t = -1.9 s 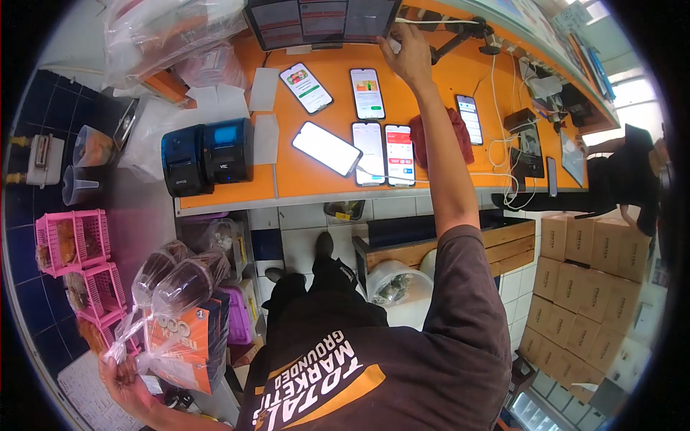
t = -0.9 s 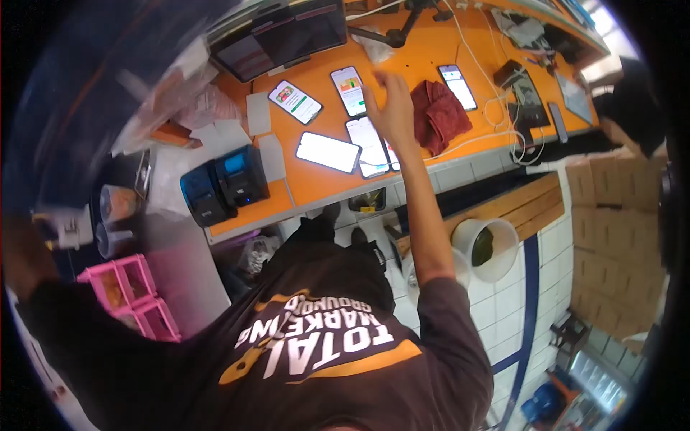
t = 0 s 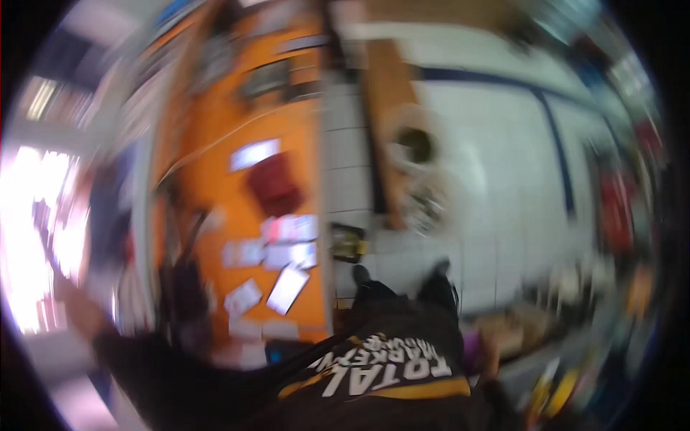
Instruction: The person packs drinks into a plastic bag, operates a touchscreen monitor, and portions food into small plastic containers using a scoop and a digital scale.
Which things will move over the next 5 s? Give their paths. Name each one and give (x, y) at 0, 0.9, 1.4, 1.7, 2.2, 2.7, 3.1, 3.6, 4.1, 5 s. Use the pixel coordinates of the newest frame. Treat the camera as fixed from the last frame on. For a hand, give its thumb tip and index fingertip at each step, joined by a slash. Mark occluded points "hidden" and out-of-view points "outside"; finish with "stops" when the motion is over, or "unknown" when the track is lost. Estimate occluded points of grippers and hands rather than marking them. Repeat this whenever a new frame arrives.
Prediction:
round clear plastic tub: hidden (653, 248) (653, 248) (653, 248) (653, 248) (653, 248) (653, 248) hidden (639, 306) (627, 311)
stack of translucent white square containers: hidden (583, 398) (583, 398) (583, 398) (583, 398) (583, 398) (583, 398) (583, 400) (585, 397) (622, 377)
left hand: (67, 172)/(58, 164) (647, 179)/(645, 177) unknown
right hand: (481, 334)/(476, 334) (608, 212)/(606, 214) (605, 246)/(604, 246) (646, 192)/(645, 193) (651, 212)/(651, 212) unknown

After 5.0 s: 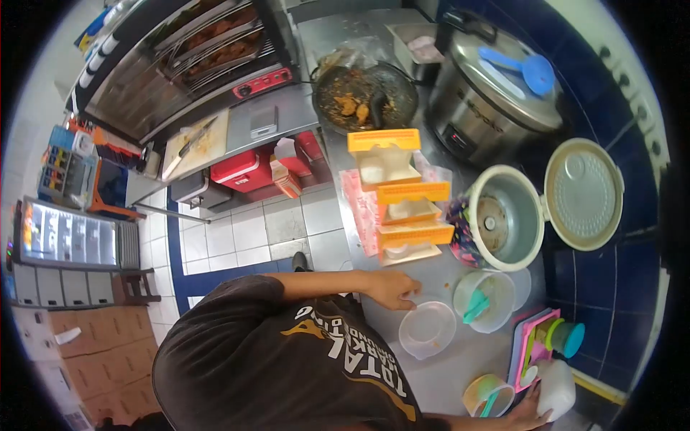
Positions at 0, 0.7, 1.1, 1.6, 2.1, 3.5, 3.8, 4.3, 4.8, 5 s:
stack of translucent white square containers: (556, 390) (241, 161) (255, 99) (266, 89) (252, 85) (291, 83) (299, 85) stops
small clear square plastic container: hidden hidden hidden hidden hidden (295, 112) (292, 109) (246, 120) (241, 136) (236, 137)
left hand: (406, 312)/(415, 292) (220, 180)/(226, 137) (248, 111)/(255, 95) (258, 98)/(263, 85) (246, 97)/(249, 82) (283, 95)/(280, 76) (285, 98)/(280, 76) (234, 123)/(238, 106) (218, 135)/(228, 119) (214, 138)/(223, 126)
right hand: (550, 407)/(558, 385) (228, 150)/(240, 152) (258, 93)/(270, 92) (261, 103)/(277, 82) (253, 104)/(264, 83) (271, 113)/(291, 91) (268, 110)/(288, 89) (233, 120)/(243, 102) (234, 129)/(239, 122) (221, 132)/(227, 126)

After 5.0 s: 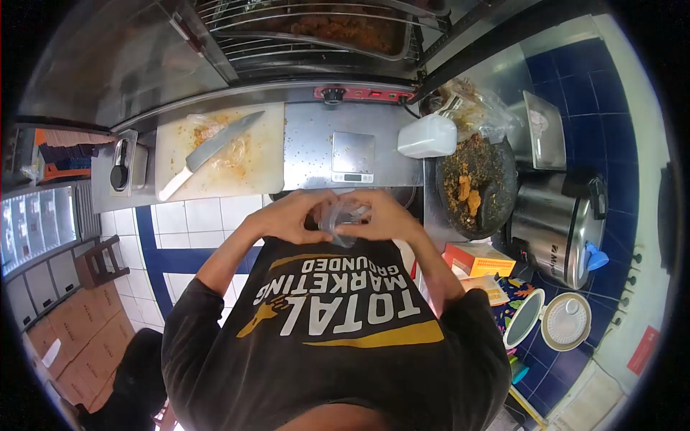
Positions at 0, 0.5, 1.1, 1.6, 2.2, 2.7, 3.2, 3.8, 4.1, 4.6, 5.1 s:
small clear square plastic container: (345, 219) (343, 220) (353, 150) stops
small clear square plastic container: (333, 219) (335, 217) (308, 146) (310, 140) stops
left hand: (328, 239)/(334, 205) (332, 239)/(344, 197) (301, 161)/(300, 137) (302, 170)/(307, 149) (324, 198)/(335, 178) (233, 162)/(223, 162) (199, 145)/(196, 148) (194, 184)/(188, 185) (206, 232)/(204, 231) (74, 119)/(56, 123) (81, 91)/(59, 117)
right hand: (343, 233)/(339, 204) (356, 237)/(357, 206) (371, 171)/(380, 152) (372, 178)/(378, 179) (387, 191)/(390, 192) (309, 184)/(306, 181) (214, 144)/(208, 142) (223, 131)/(207, 136) (212, 122)/(193, 125) (230, 141)/(228, 136) (226, 133)/(235, 126)

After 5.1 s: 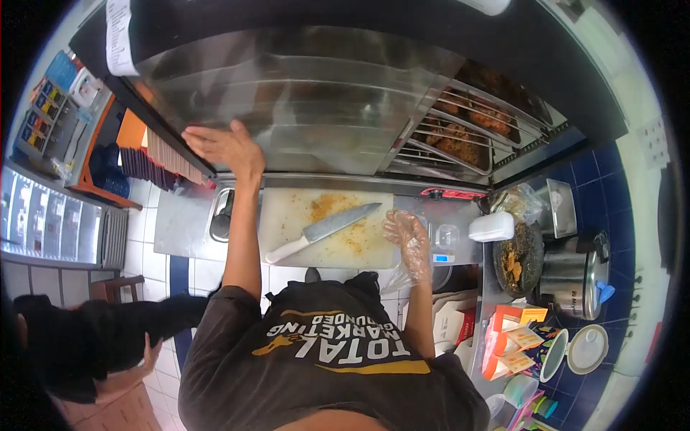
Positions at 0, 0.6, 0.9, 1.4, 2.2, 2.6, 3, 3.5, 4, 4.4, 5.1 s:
rectangular steel pan lid: (223, 212) (233, 207) (232, 210) (221, 220) (196, 224) (203, 228) stops
black scoop: (221, 224) (221, 224) (221, 224) (222, 233) (236, 202) (231, 218) (232, 228) (237, 227) (246, 214) (249, 214) (235, 232)
left hand: (238, 119)/(189, 131) (240, 225)/(210, 209) (239, 226)/(212, 212) (223, 249)/(206, 209) (192, 247)/(177, 219) (199, 235)/(200, 235) (204, 233)/(212, 241) stops
right hand: (395, 218)/(393, 213) (299, 247)/(301, 238) (308, 249)/(311, 242) (227, 222)/(221, 214) (235, 213)/(231, 200) (228, 225)/(226, 213) (226, 235)/(227, 227) (225, 228)/(233, 225) (233, 218)/(240, 215) (237, 219)/(243, 216) (221, 241)/(230, 239)

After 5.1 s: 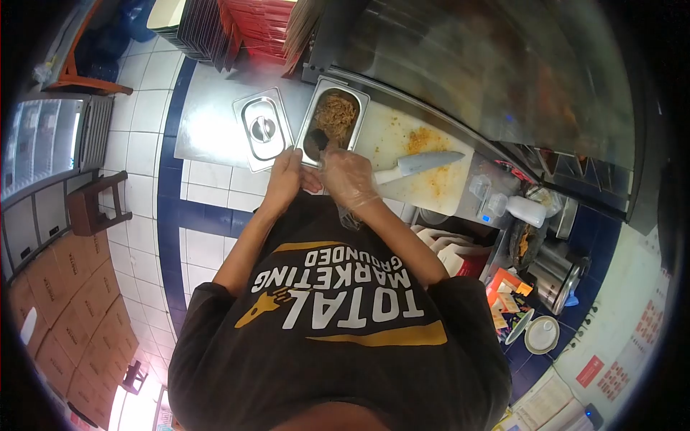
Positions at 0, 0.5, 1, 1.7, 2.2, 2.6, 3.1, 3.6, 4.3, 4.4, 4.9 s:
black scoop: (317, 143) (330, 143) (351, 143) (497, 208) (528, 223) (511, 215) (520, 216) (514, 228) (495, 233) (493, 234) (508, 268)
steel pan of shredded meat: (332, 125) (335, 125) (330, 130) (449, 191) (484, 201) (474, 192) (471, 191) (475, 198) (480, 205) (480, 209) (491, 236)
left hand: (298, 148)/(307, 160) (304, 147)/(312, 159) (312, 161)/(321, 161) (446, 220)/(448, 216) (484, 225)/(486, 225) (477, 222)/(476, 217) (472, 221)/(473, 219) (476, 229)/(478, 225) (478, 239)/(476, 228) (477, 239)/(476, 231) (492, 257)/(489, 252)
right hand: (322, 162)/(333, 160) (350, 150)/(350, 157) (369, 159)/(369, 172) (504, 227)/(494, 221) (527, 240)/(523, 240) (507, 230)/(513, 224) (508, 235)/(523, 225) (512, 248)/(521, 233) (489, 250)/(490, 248) (487, 251)/(486, 249) (501, 279)/(499, 280)

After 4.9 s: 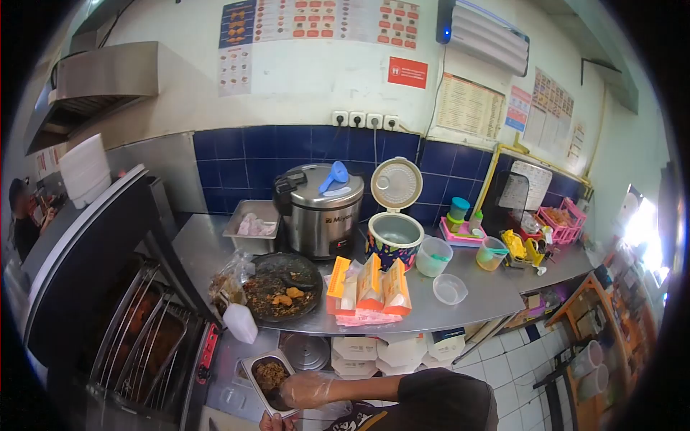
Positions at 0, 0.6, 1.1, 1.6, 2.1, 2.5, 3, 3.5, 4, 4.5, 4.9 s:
black scoop: (277, 397) (346, 329) (362, 311) (367, 306) (369, 307) (366, 312) (318, 352) (239, 367) (238, 359) (236, 430) outside
steel pan of shredded meat: (273, 383) (328, 326) (341, 310) (346, 307) (353, 305) (353, 306) (311, 349) (250, 427) outside (241, 430) (243, 430)
left hand: (277, 410)/(279, 402) (331, 357)/(332, 354) (349, 341)/(343, 337) (358, 340)/(346, 333) (362, 336)/(355, 330) (358, 337)/(358, 333) (322, 377)/(327, 374) outside outside outside outside
right hand: (292, 403)/(298, 397) (354, 326)/(359, 327) (369, 302)/(371, 306) (376, 298)/(378, 304) (378, 299)/(381, 305) (377, 305)/(378, 310) (331, 341)/(331, 348) (253, 366)/(250, 362) (266, 364)/(241, 354) (265, 425)/(239, 422) outside

